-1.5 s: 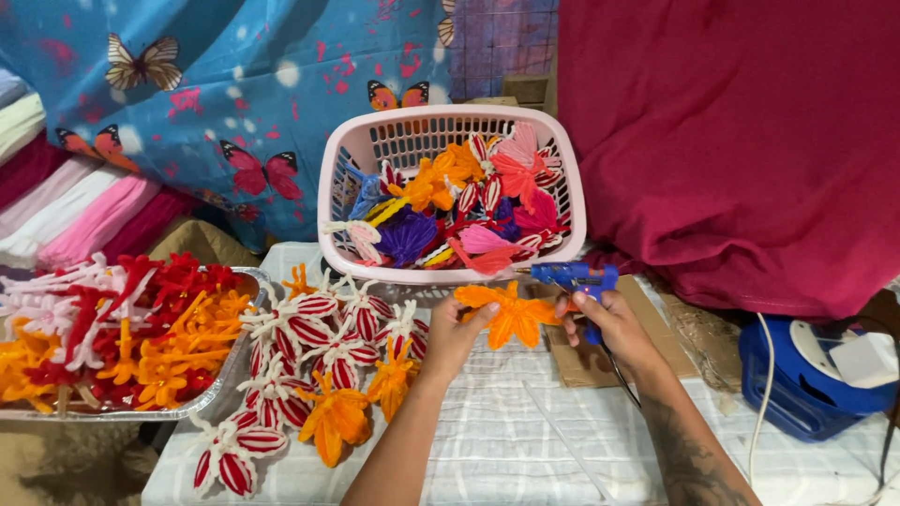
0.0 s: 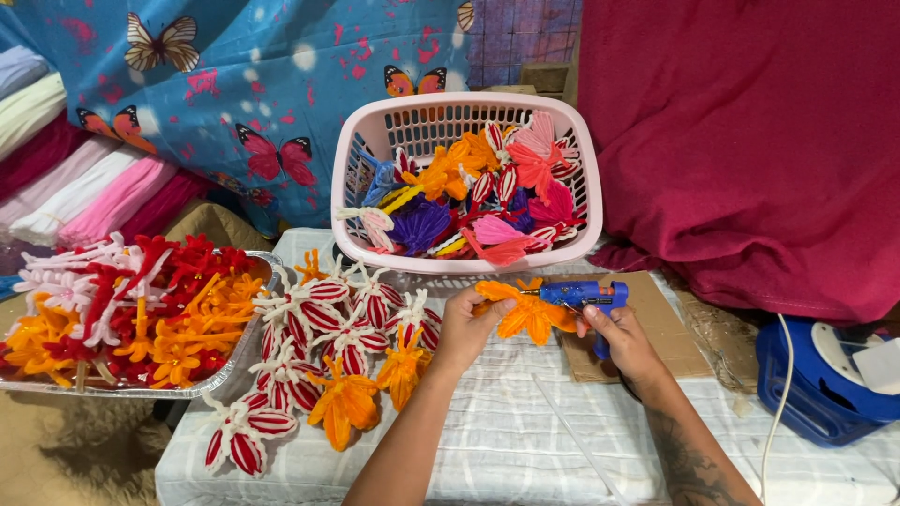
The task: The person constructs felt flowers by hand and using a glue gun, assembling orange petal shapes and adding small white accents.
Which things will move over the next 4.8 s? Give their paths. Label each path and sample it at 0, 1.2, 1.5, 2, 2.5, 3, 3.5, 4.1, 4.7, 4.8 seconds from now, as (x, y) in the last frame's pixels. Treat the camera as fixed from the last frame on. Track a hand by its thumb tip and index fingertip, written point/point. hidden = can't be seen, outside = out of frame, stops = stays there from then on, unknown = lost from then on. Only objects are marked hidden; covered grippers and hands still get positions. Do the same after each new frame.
orange pipe-cleaner flower: (527, 309) (522, 302) (520, 301) (517, 302) (513, 296) (515, 293) (515, 292) (509, 282) stops
blue hot glue gun: (588, 301) (588, 302) (589, 302) (590, 302) (602, 300) (637, 315) (644, 333) (640, 339) stops
left hand: (513, 301)/(508, 289) (506, 295)/(499, 283) (502, 294)/(498, 283) (501, 293)/(494, 281) (492, 289)/(488, 276) (492, 285)/(489, 272) (490, 286)/(489, 277) (486, 287)/(486, 275) (491, 287)/(492, 283) (493, 288)/(493, 286)
right hand: (581, 305)/(586, 335) (588, 308)/(590, 335) (589, 307)/(591, 331) (589, 308)/(591, 331) (597, 305)/(587, 332) (641, 337)/(646, 307) (645, 349)/(652, 315) (525, 285)/(536, 273) (535, 277)/(530, 267) (538, 279)/(533, 270)

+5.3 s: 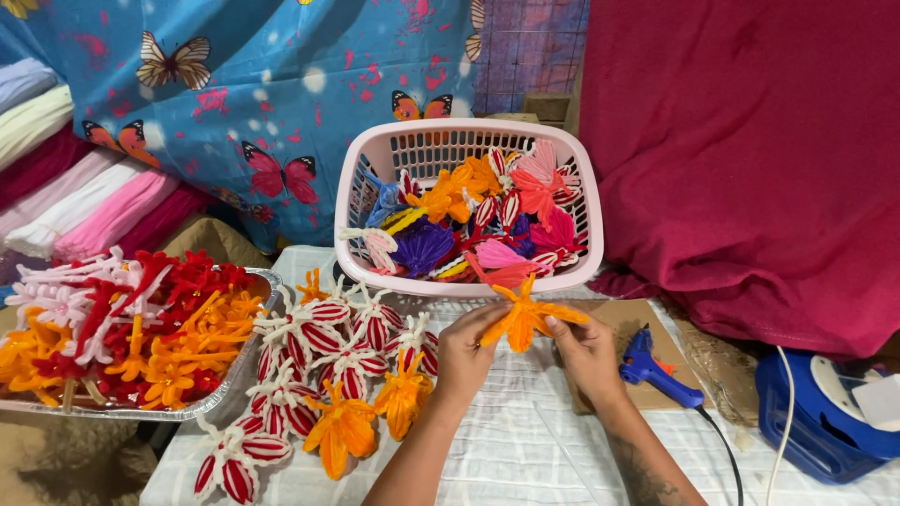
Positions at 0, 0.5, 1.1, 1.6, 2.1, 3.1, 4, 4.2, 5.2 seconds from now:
right hand: (544, 314)/(539, 304) (531, 329)/(533, 308) (531, 319)/(537, 303) (533, 325)/(529, 305) stops

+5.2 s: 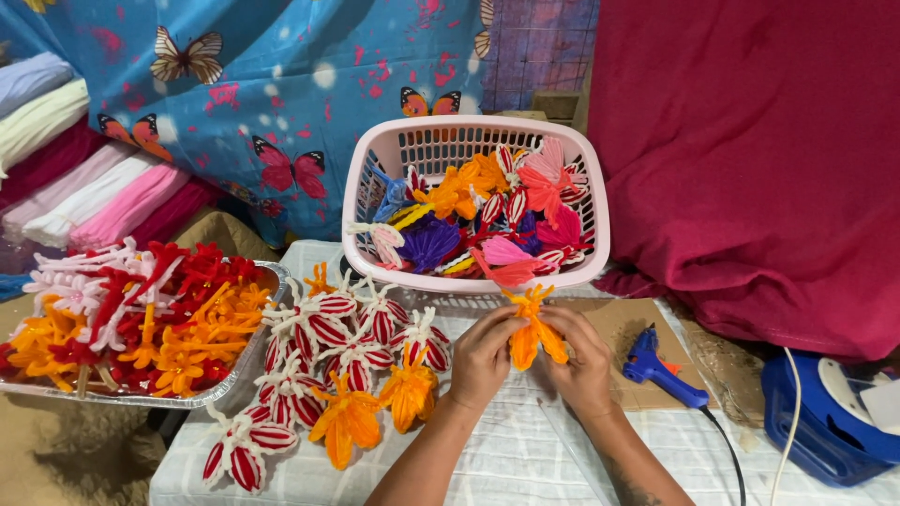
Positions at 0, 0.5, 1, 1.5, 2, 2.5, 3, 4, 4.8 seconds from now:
left hand: (507, 328)/(531, 317) (507, 331)/(531, 317) (506, 328)/(530, 315) (505, 325)/(527, 313) (509, 325)/(527, 315) (520, 329)/(526, 313) (522, 329)/(525, 313) (520, 328)/(527, 321) (522, 327)/(505, 300)

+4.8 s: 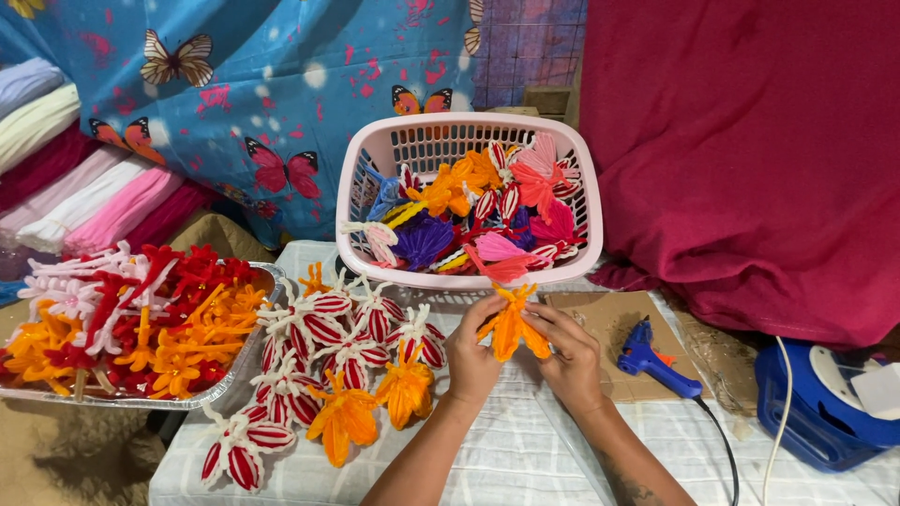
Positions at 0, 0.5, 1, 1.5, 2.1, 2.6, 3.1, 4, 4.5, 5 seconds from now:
left hand: (515, 323)/(498, 296) (513, 323)/(509, 305) (511, 321)/(511, 304) (511, 320)/(515, 313) (510, 321)/(518, 316) (515, 325)/(520, 312) (515, 323)/(499, 301) (515, 322)/(519, 317) stops

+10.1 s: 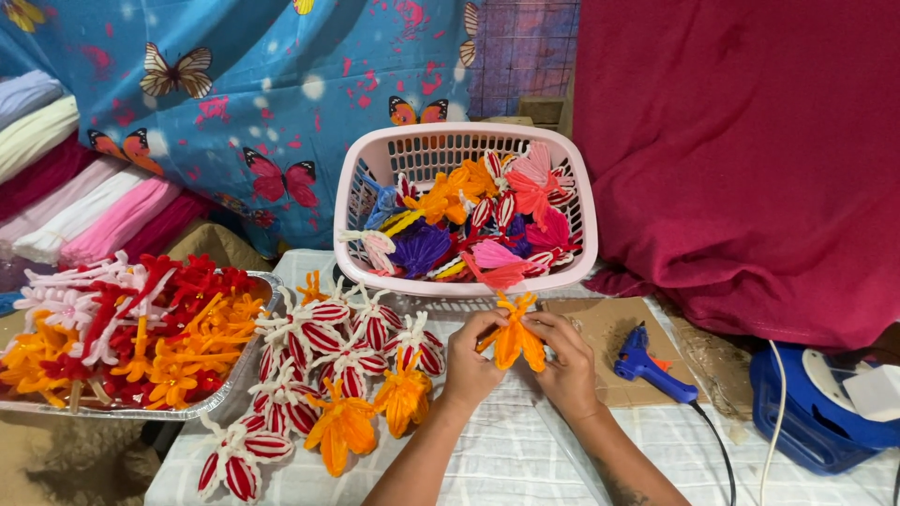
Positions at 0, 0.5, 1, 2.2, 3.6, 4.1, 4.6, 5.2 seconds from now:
orange pipe-cleaner flower: (515, 333) (516, 333) (517, 334) (534, 325) (561, 319) stops
left hand: (517, 344)/(504, 323) (516, 344)/(515, 326) (514, 344)/(519, 331) (539, 371)/(520, 296) (524, 338)/(523, 334) (512, 347)/(523, 353) (532, 351)/(534, 344) (516, 362)/(513, 358)
right hand: (526, 339)/(522, 320) (527, 339)/(523, 320) (526, 339)/(523, 321) (539, 331)/(541, 306) (562, 317)/(567, 298) stops

